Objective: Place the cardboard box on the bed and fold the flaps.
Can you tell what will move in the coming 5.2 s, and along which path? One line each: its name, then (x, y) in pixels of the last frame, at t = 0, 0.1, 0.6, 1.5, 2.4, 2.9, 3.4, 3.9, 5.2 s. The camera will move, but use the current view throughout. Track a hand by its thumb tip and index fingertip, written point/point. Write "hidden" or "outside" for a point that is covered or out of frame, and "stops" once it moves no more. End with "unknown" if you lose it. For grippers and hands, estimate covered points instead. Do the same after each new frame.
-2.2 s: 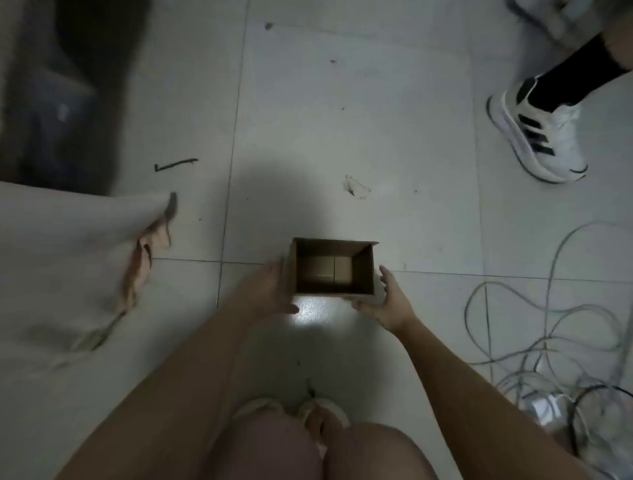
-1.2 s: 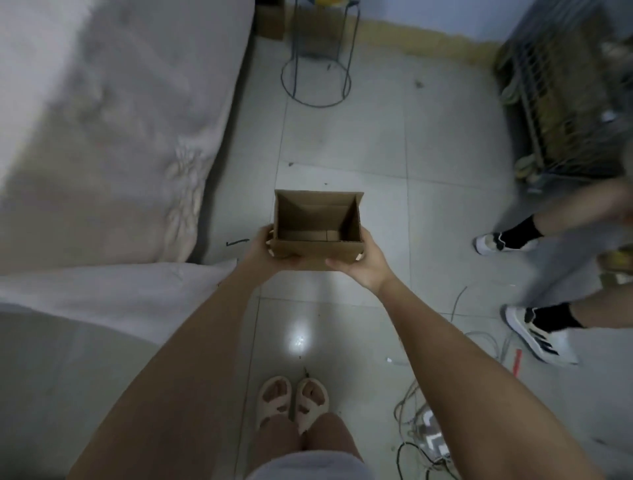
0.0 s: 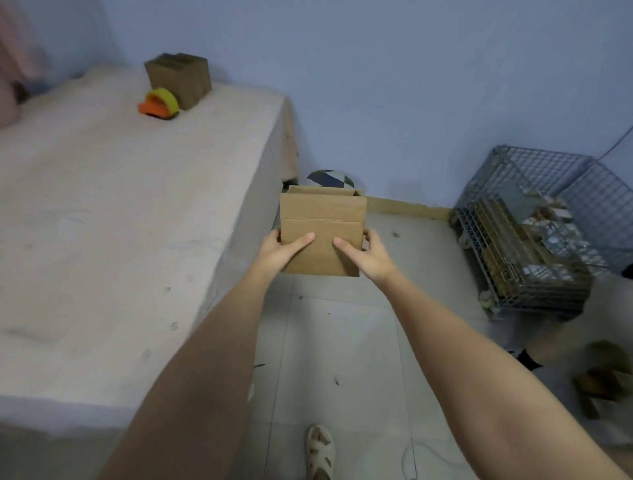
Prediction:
small cardboard box: (321, 232) (319, 220) (318, 165) (303, 112) (279, 75) (245, 74) (225, 80) (222, 85) (238, 85)
left hand: (320, 232)/(294, 229) (310, 222)/(293, 221) (314, 166)/(290, 157) (296, 107)/(281, 105) (274, 69)/(261, 73) (240, 73)/(227, 76) (223, 80)/(208, 85) (227, 78)/(209, 90) (241, 88)/(227, 92)
right hand: (335, 240)/(355, 229) (330, 228)/(351, 218) (329, 170)/(341, 165) (309, 109)/(320, 115) (287, 73)/(292, 78) (255, 71)/(258, 73) (235, 75)/(234, 77) (232, 80)/(226, 85) (247, 79)/(239, 81)

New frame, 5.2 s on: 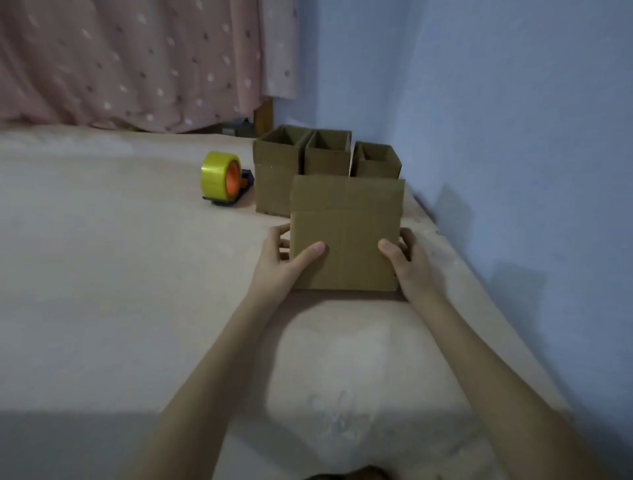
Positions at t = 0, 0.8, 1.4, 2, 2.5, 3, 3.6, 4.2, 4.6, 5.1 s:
small cardboard box: (346, 234) (326, 257) (324, 268) (323, 299) (318, 309) (320, 310) (321, 312) (320, 316) (320, 316) (323, 323)
left hand: (324, 242)/(298, 227) (301, 279)/(277, 242) (291, 284)/(265, 233) (296, 310)/(264, 246) (306, 323)/(254, 255) (303, 323)/(254, 258) (300, 347)/(273, 267) (282, 305)/(270, 266) (276, 292)/(264, 244) (284, 334)/(257, 253)
right hand: (379, 239)/(380, 231) (343, 275)/(367, 245) (343, 282)/(367, 249) (358, 302)/(381, 242) (346, 331)/(373, 260) (347, 338)/(361, 275) (377, 295)/(381, 257) (376, 306)/(385, 268) (377, 306)/(385, 267) (395, 363)/(379, 263)

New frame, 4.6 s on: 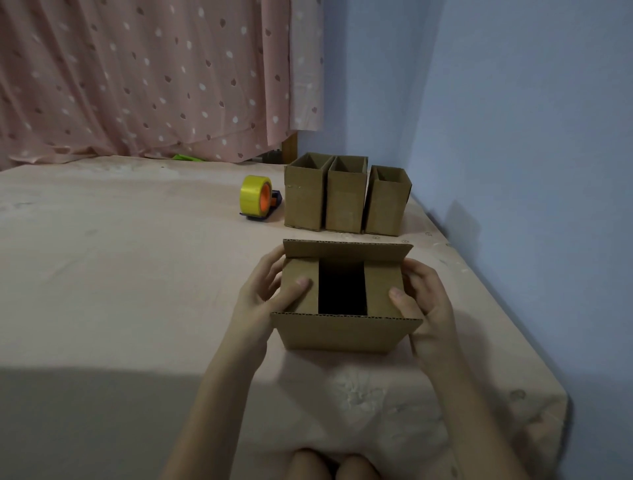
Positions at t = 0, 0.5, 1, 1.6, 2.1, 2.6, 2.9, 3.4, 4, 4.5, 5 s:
small cardboard box: (343, 299) (346, 301) (346, 302) (346, 296) (344, 301) (347, 301) (346, 302) (349, 303) (317, 295) (230, 276) (191, 256)
left hand: (309, 277)/(300, 242) (317, 303)/(295, 248) (313, 291)/(286, 239) (315, 282)/(297, 233) (314, 276)/(298, 273) (298, 272)/(290, 282) (298, 272)/(292, 282) (347, 312)/(332, 271) (310, 304)/(304, 260) (221, 279)/(214, 247) (187, 256)/(181, 233)
right hand: (389, 292)/(396, 261) (401, 324)/(391, 259) (390, 307)/(397, 261) (385, 288)/(397, 236) (397, 269)/(388, 270) (389, 263)/(387, 269) (389, 267)/(391, 268) (390, 260)/(388, 272) (362, 248)/(353, 253) (271, 227)/(261, 229) (245, 218)/(252, 218)

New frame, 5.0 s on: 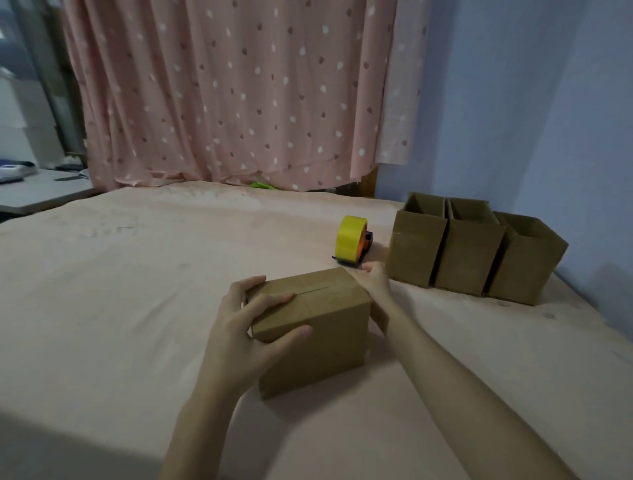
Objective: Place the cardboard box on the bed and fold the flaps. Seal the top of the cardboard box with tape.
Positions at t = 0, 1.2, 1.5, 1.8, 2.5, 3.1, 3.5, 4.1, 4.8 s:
small cardboard box: (310, 331) (315, 350) (364, 384) (468, 414) (532, 425) (567, 427) (564, 426) (552, 423) (549, 428)
blue and orange tape dispenser with yellow tape roll: (353, 240) (389, 304) (502, 379) outside outside outside outside (596, 292) (566, 299)
left hand: (308, 332)/(298, 298) (312, 363)/(304, 318) (363, 389)/(345, 335) (466, 414)/(443, 354) (518, 422)/(499, 360) (561, 427)/(529, 365) (564, 425)/(529, 362) (494, 358)/(536, 359) (475, 358)/(479, 340)
right hand: (345, 268)/(352, 268) (394, 343)/(390, 321) (515, 433)/(521, 402) outside unknown

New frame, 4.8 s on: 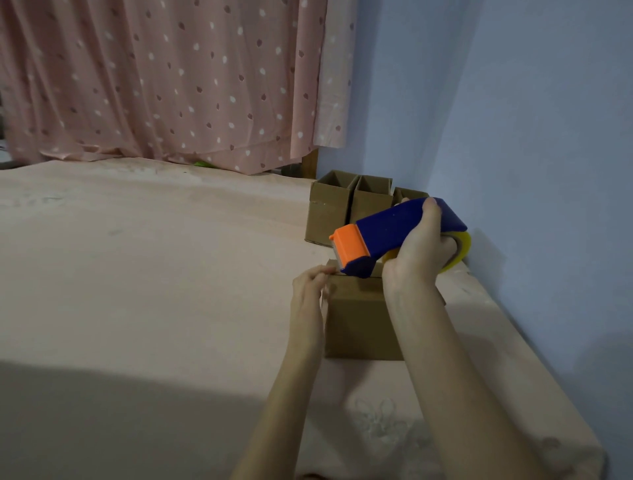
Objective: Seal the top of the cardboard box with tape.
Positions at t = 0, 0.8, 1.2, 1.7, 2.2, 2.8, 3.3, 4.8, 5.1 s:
blue and orange tape dispenser with yellow tape roll: (401, 237) (398, 236) (396, 236) (400, 234) (398, 234) (400, 236) (399, 237) (399, 237) (424, 222)
left hand: (332, 274)/(342, 266) (329, 254)/(343, 267) (326, 256)/(339, 265) (331, 255)/(345, 271) (327, 245)/(332, 261) (331, 245)/(337, 262) (330, 241)/(338, 259) (325, 249)/(326, 267) (326, 249)/(323, 270)
right hand: (423, 203)/(434, 216) (421, 201)/(433, 216) (385, 206)/(416, 204) (382, 215)/(406, 206) (382, 215)/(408, 206) (386, 214)/(412, 207) (384, 216)/(407, 210) (384, 211)/(401, 206) (408, 196)/(417, 197)

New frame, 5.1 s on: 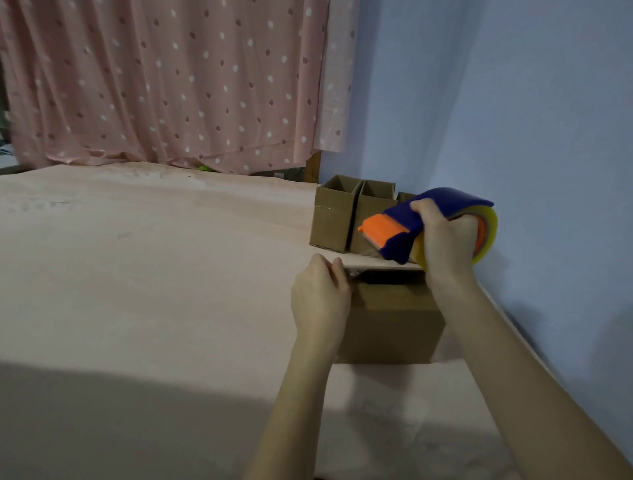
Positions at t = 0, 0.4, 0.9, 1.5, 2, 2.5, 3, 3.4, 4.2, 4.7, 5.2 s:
small cardboard box: (389, 317) (389, 317) (389, 317) (389, 317) (387, 318) (390, 318) (405, 323) (429, 323) (425, 321) (420, 318) (425, 311)
blue and orange tape dispenser with yellow tape roll: (430, 227) (430, 240) (422, 248) (419, 248) (418, 248) (418, 248) (412, 247) (415, 249) (427, 237) (426, 249) (428, 246)
left hand: (334, 253)/(331, 273) (337, 254)/(342, 275) (328, 268)/(331, 288) (328, 280)/(334, 304) (333, 285)/(336, 307) (360, 286)/(336, 265) (337, 281)/(332, 261) (345, 284)/(348, 265) (344, 283)/(348, 274) (373, 297)/(364, 276) (391, 316)/(371, 270)
right hand: (415, 201)/(423, 202) (415, 217)/(423, 214) (396, 234)/(413, 223) (389, 236)/(412, 222) (389, 238)/(415, 223) (389, 237)/(415, 223) (380, 233)/(406, 225) (381, 233)/(409, 223) (401, 220)/(417, 217) (393, 234)/(422, 224) (399, 229)/(422, 221)

